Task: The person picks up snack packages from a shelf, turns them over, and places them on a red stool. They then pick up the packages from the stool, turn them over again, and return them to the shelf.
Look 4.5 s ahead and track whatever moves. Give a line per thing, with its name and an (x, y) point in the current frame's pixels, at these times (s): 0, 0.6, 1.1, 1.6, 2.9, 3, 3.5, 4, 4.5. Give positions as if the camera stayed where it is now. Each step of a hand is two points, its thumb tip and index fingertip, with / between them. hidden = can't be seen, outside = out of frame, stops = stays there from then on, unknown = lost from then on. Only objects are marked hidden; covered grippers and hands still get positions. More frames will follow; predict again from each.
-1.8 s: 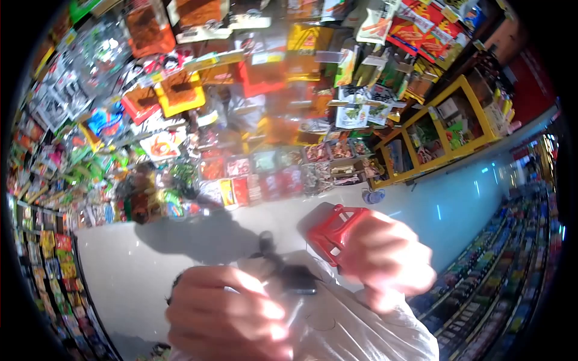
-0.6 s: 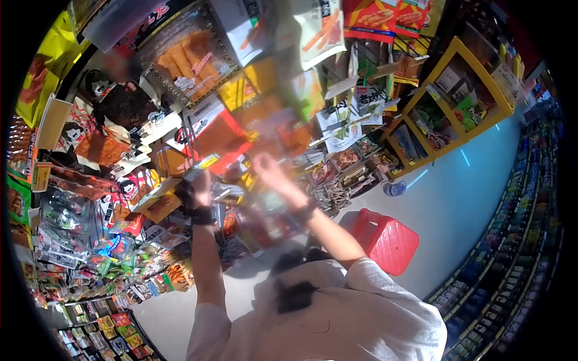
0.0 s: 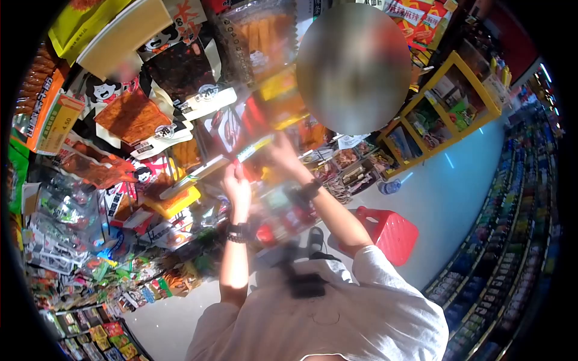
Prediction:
red snack packet with white top: (238, 131) (272, 182) (352, 231) (429, 277) (416, 251) (416, 248) (393, 246) (397, 233) (394, 235)
left hand: (239, 164)/(238, 169) (247, 196)/(251, 198) (334, 244)/(331, 217) (409, 283)/(415, 266) (408, 249)/(410, 243) (406, 246)/(408, 242) (380, 247)/(378, 246) (387, 240)/(385, 238) (360, 258)/(352, 255)
right hand: (263, 144)/(267, 135) (302, 195)/(303, 183) (371, 257)/(369, 243) (422, 309)/(422, 300) (418, 270)/(415, 267) (420, 267)/(417, 265) (401, 261)/(400, 259) (398, 249)/(398, 250) (411, 255)/(408, 256)

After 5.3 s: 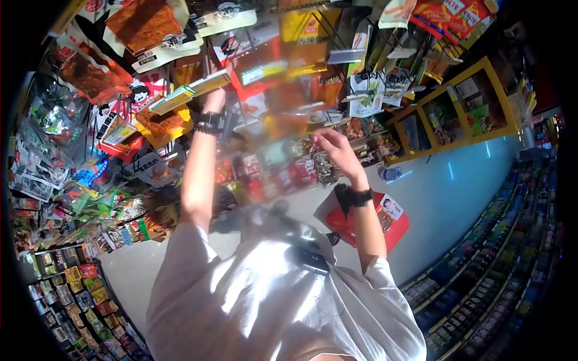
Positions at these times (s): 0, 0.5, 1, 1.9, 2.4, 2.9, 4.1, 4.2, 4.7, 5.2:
red snack packet with white top: (253, 60) (257, 62) (266, 79) (348, 184) (385, 227) (382, 225) stops
left hand: (230, 63)/(213, 57) (239, 54)/(236, 52) (255, 89)/(250, 80) (341, 184)/(340, 174) (379, 219)/(378, 213) (382, 219)/(380, 217) (387, 222)/(379, 207) (382, 219)/(371, 207) (385, 223)/(380, 213) (382, 219)/(378, 213)
right hand: (319, 138)/(313, 138) (294, 114)/(289, 112) (315, 123)/(325, 106) (375, 215)/(377, 198) (407, 241)/(405, 238) (393, 240)/(391, 241) (392, 230)/(395, 230) stops

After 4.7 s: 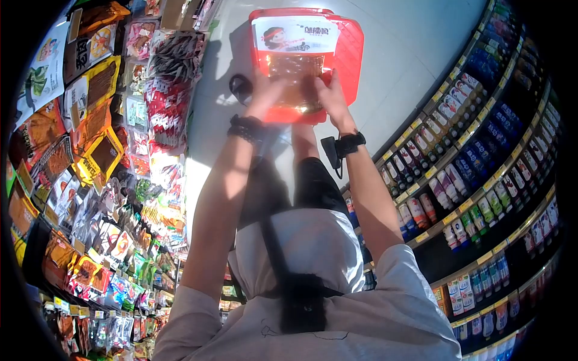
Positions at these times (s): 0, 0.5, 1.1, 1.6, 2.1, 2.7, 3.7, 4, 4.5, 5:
yellow snack packet: (22, 221) (22, 221) (22, 221) (22, 221) (22, 221) (22, 221) (27, 233) (39, 250) (102, 275) (230, 212)
left hand: (284, 79)/(266, 63) (269, 80)/(263, 67) (191, 178)/(191, 169) (214, 237)/(214, 231) (189, 228)/(191, 224) (39, 260)/(34, 266) (36, 250)/(32, 247) (53, 267)/(50, 259) (109, 293)/(97, 280) (207, 248)/(218, 238)
right hand: (315, 78)/(328, 68) (314, 82)/(332, 69) (304, 154)/(307, 151) (227, 201)/(228, 196) (221, 234)/(220, 235) (63, 277)/(61, 270) unknown

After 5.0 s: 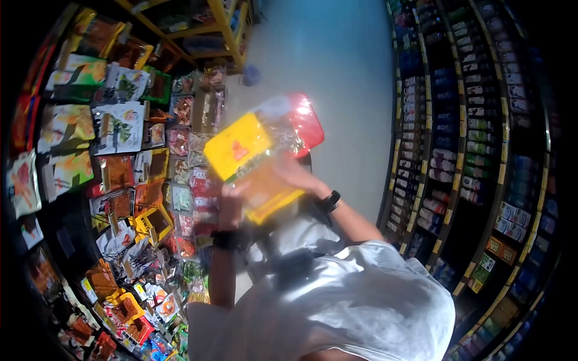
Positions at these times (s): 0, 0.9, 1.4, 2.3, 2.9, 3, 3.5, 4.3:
red snack packet with white top: (282, 126) (271, 126) (272, 135) stops
yellow snack packet: (253, 168) (299, 115) stops
left hand: (242, 193)/(248, 183) (295, 123)/(283, 120) (271, 138)/(262, 139) (259, 143)/(253, 142) (261, 138)/(258, 139) (259, 143)/(256, 145) (263, 170)/(261, 172) (270, 231)/(268, 227)
right hand: (270, 166)/(272, 153) (311, 116)/(314, 117) (311, 116)/(314, 116) (310, 117)/(314, 116) (310, 114)/(319, 111) (313, 113)/(322, 111) (316, 117)/(319, 115) (309, 155)/(307, 151)

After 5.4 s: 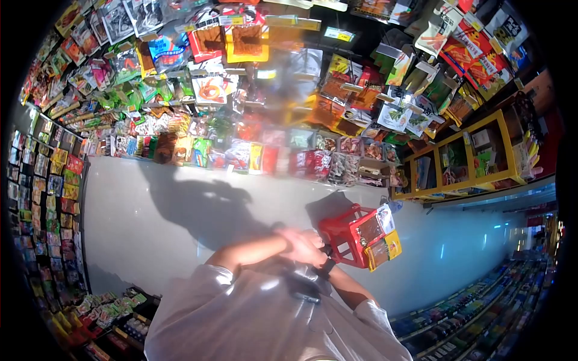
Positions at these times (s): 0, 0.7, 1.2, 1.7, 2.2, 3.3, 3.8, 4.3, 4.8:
left hand: (289, 250)/(283, 239) (283, 241)/(278, 224) (279, 225)/(279, 214) (276, 215)/(274, 204) (291, 209)/(288, 200) (356, 170)/(369, 164) (355, 165)/(367, 159) (367, 148)/(366, 153) (365, 136)/(364, 142)
right hand: (280, 253)/(276, 230) (288, 248)/(278, 228) (284, 233)/(276, 213) (281, 220)/(275, 201) (289, 213)/(284, 196) (328, 149)/(328, 149) (331, 149)/(331, 148) (374, 127)/(370, 125) (360, 129)/(358, 127)

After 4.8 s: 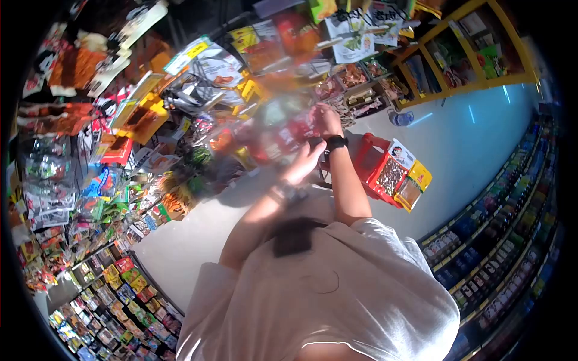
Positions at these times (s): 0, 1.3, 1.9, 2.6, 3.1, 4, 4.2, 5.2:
orange and white snack packet: (155, 74) (155, 74) (155, 74) (155, 74) (155, 74) (162, 85) (163, 98) (256, 155)
left hand: (326, 141)/(330, 141) (243, 145)/(247, 139) (258, 125)/(260, 123) (229, 115)/(230, 109) (148, 88)/(143, 83) (149, 91)/(153, 84) (159, 105)/(159, 101) (237, 171)/(237, 158)
right hand: (319, 106)/(316, 104) (232, 168)/(233, 168) (242, 164)/(240, 164) (231, 172)/(225, 167) (180, 94)/(182, 89) (165, 86)/(170, 83) (172, 96)/(180, 96) (279, 167)/(276, 165)

